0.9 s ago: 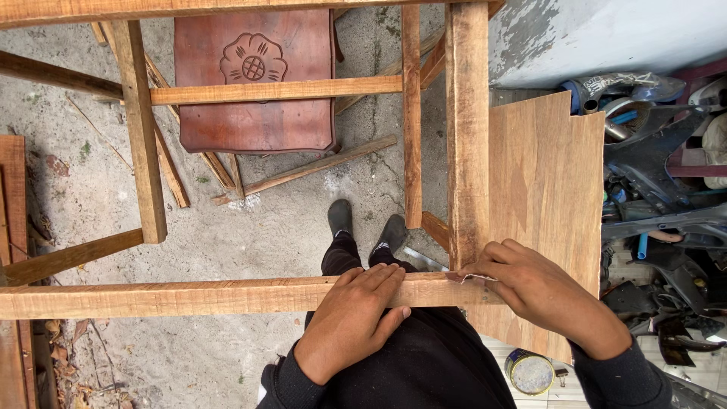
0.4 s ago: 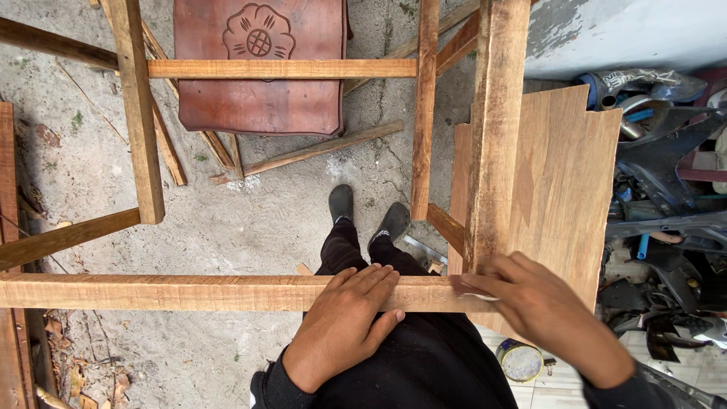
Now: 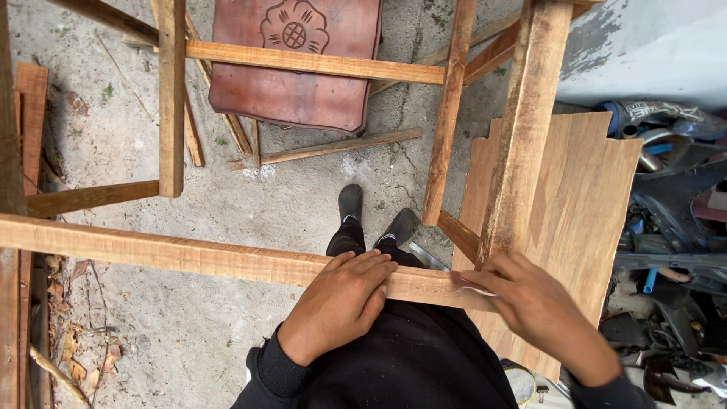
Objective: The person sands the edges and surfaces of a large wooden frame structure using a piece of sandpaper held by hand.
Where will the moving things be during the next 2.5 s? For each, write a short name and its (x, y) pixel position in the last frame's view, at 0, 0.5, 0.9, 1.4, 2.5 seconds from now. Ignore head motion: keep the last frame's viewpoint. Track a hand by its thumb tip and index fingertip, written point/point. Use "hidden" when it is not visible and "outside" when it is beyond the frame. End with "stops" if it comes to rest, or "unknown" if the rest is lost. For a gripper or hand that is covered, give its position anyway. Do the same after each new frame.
small piece of sandpaper: (470, 287) (435, 272) (406, 279) (490, 291) (418, 260)
left hand: (383, 289)/(391, 264) (329, 266)/(332, 245) (361, 296)/(364, 257) (388, 313)/(392, 265) (366, 286)/(366, 250)
right hand: (481, 298)/(455, 270) (432, 278)/(411, 260) (405, 283)/(392, 255) (496, 300)/(484, 277) (419, 267)/(411, 247)

